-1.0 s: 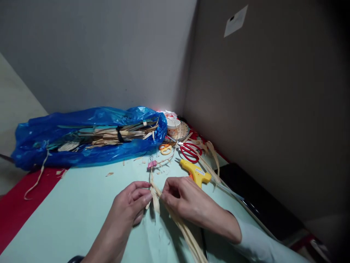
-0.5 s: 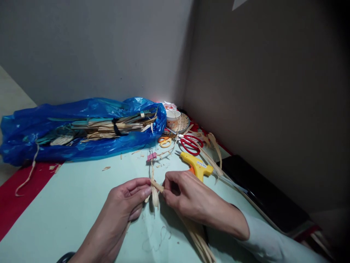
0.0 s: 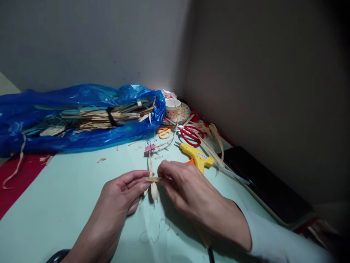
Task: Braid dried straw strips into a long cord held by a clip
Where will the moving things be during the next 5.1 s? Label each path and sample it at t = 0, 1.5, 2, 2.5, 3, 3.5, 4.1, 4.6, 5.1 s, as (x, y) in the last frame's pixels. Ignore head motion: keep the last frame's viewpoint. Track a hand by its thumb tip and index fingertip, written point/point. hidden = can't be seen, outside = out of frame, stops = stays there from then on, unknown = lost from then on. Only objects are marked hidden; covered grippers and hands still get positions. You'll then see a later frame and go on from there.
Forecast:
pale straw strip: (158, 180) (178, 223) (141, 223) hidden hidden hidden hidden hidden hidden
left hand: (154, 180)/(150, 174) (159, 183)/(153, 179) (157, 180)/(151, 184) (151, 175)/(149, 182) (151, 175)/(147, 179) (156, 178)/(151, 180) (156, 182)/(152, 184) (154, 180)/(151, 185) (155, 184)/(155, 187)
right hand: (166, 183)/(165, 187) (159, 184)/(163, 189) (158, 178)/(157, 188) (148, 211)/(156, 202) (155, 198)/(155, 202) (157, 174)/(153, 179) (150, 178)/(153, 179) (159, 185)/(163, 195) (159, 202)/(157, 207)

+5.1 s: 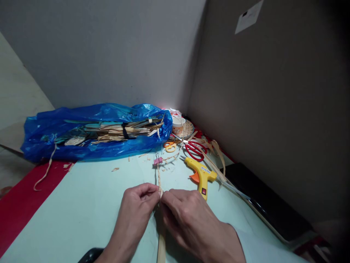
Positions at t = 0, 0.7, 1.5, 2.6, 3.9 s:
left hand: (164, 193)/(164, 196) (167, 191)/(164, 187) (164, 199)/(159, 205) (168, 198)/(160, 200) (165, 193)/(161, 203)
right hand: (168, 210)/(165, 214) (163, 188)/(161, 196) (167, 194)/(164, 203) (165, 193)/(160, 206) (175, 201)/(173, 209)

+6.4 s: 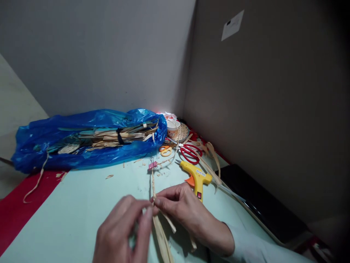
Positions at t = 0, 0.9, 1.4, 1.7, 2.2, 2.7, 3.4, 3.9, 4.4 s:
left hand: (149, 202)/(152, 200) (162, 203)/(153, 212) (160, 197)/(154, 207) (158, 198)/(153, 202) (157, 205)/(152, 199) (149, 206)/(149, 217) (152, 204)/(147, 213) (149, 220)/(156, 222) (149, 207)/(151, 204)
right hand: (154, 201)/(154, 216) (164, 213)/(162, 221) (156, 225)/(156, 229) (160, 196)/(158, 205) (156, 204)/(158, 220) (158, 205)/(157, 216) (158, 208)/(159, 220) (155, 204)/(155, 222) (157, 201)/(156, 210)

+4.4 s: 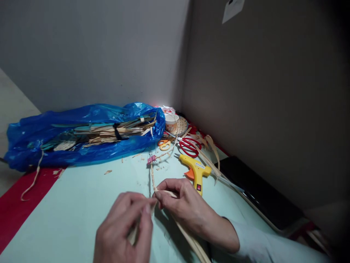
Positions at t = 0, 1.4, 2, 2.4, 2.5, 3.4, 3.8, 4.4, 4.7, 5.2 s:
pale straw strip: (209, 164) hidden (193, 175) (177, 205) (183, 218) (162, 200) (162, 197) (161, 198) hidden hidden
left hand: (148, 200)/(150, 198) (157, 193)/(151, 209) (156, 193)/(149, 207) (157, 194)/(152, 206) (157, 194)/(152, 208) (157, 196)/(153, 205) (155, 197)/(151, 211) (157, 193)/(153, 209) (157, 196)/(155, 212) (157, 197)/(156, 206)
right hand: (156, 194)/(155, 204) (188, 151)/(190, 157) (186, 152)/(180, 149) (170, 177)/(173, 184) (165, 193)/(171, 201) (166, 200)/(162, 206) (168, 196)/(165, 203) (169, 203)/(169, 214) (164, 205)/(162, 213) (151, 227)/(145, 215)

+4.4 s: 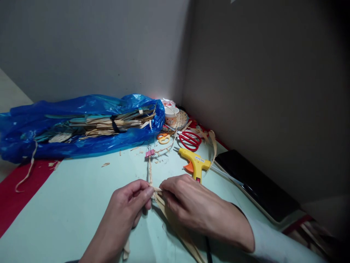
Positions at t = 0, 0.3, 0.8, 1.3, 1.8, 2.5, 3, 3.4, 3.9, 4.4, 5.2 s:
left hand: (156, 186)/(151, 201) (156, 188)/(153, 204) (156, 189)/(155, 198) (153, 190)/(155, 193) (153, 196)/(154, 197) (148, 200)/(148, 208) (145, 211)/(154, 198) unknown
right hand: (167, 195)/(168, 206) (162, 197)/(160, 205) (149, 219)/(143, 207) (150, 188)/(149, 199) (150, 190)/(149, 202) (152, 194)/(153, 210) (154, 197)/(165, 208) (147, 191)/(154, 207) (151, 197)/(144, 211) (158, 198)/(160, 208) (150, 223)/(150, 225)

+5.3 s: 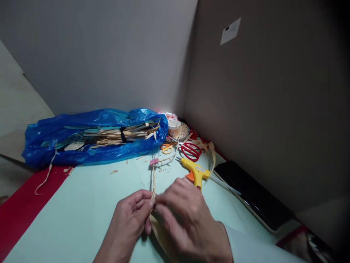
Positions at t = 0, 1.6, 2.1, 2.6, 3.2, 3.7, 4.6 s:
right hand: (159, 208)/(156, 207) (161, 204)/(166, 221) (161, 204)/(151, 215) (160, 205)/(159, 217) (159, 204)/(160, 221) (160, 206)/(152, 222) (166, 208)/(162, 217)

